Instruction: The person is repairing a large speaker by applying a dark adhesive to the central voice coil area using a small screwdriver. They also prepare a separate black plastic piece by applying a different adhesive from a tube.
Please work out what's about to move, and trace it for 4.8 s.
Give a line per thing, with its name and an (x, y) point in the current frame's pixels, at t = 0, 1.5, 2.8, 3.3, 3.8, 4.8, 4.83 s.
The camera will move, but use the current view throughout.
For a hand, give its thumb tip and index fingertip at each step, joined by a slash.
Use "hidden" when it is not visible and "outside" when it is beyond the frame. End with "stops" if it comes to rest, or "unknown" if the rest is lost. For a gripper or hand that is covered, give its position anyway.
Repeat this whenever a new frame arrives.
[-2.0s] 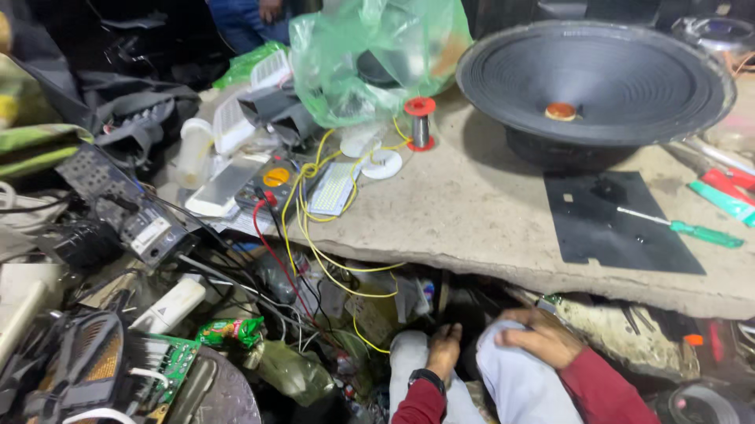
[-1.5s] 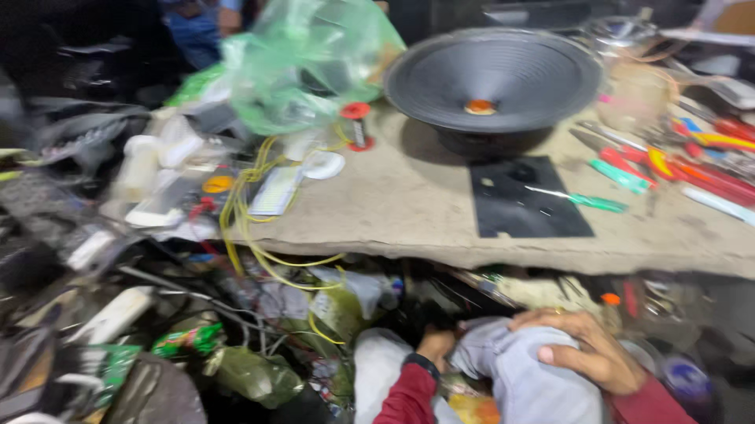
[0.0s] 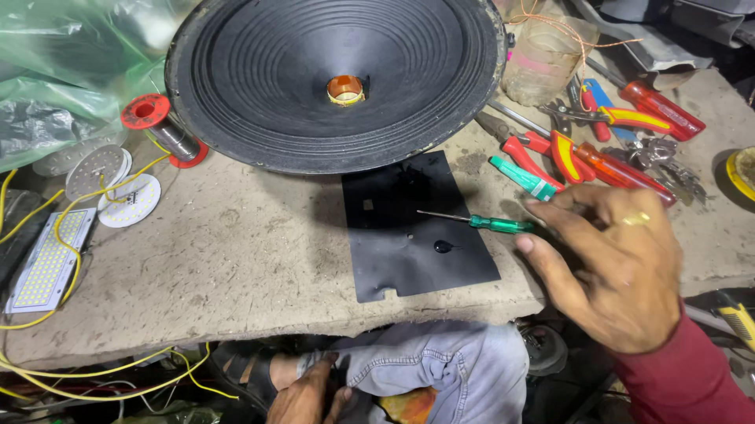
small green-handled screwdriver: (486, 223) (505, 246) (504, 256) (513, 256) stops
left hand: (348, 387)/(336, 351) (390, 276)/(393, 251) (398, 279)/(398, 246) stops
right hand: (522, 248)/(535, 213) (500, 245)/(495, 240) (500, 253)/(493, 252) (501, 254)/(494, 251) (502, 256)/(495, 253) (496, 256)/(491, 251) (496, 256)/(491, 252)

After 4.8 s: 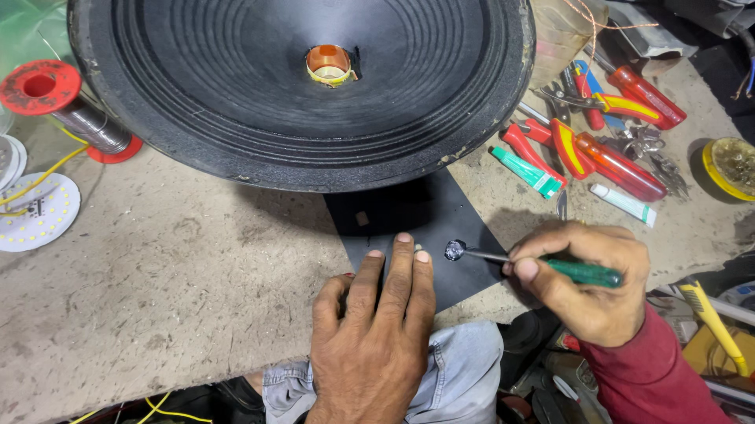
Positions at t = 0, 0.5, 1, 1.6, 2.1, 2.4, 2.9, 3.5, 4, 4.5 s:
small green-handled screwdriver: (544, 265) (541, 273) (537, 264) (524, 298) (513, 294) (514, 300) (523, 293) (516, 292) (515, 300) (524, 296)
right hand: (523, 263)/(517, 258) (522, 263)/(517, 256) (525, 264)/(523, 254) (501, 293)/(507, 281) (492, 296)/(501, 286) (498, 298)/(505, 288) (503, 290)/(511, 281) (505, 289)/(510, 278) (503, 296)/(509, 282) (503, 293)/(509, 275)

